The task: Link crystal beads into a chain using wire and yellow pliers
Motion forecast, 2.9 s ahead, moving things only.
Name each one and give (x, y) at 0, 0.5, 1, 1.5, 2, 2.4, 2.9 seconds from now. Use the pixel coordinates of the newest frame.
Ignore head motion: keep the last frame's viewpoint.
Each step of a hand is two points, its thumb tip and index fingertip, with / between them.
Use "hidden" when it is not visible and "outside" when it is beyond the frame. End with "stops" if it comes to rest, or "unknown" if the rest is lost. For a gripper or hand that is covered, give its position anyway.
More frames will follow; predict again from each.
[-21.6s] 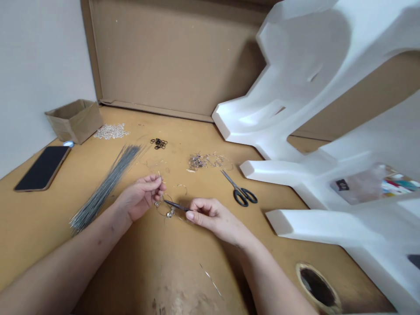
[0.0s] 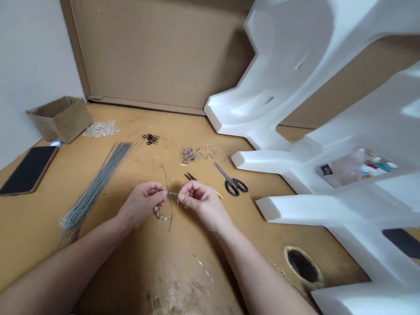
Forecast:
right hand: (175, 195)/(182, 196) (180, 193)/(183, 196) (175, 193)/(183, 196) (176, 193)/(183, 196) (181, 194)/(183, 202) (183, 196)/(179, 205) (182, 198)/(178, 208)

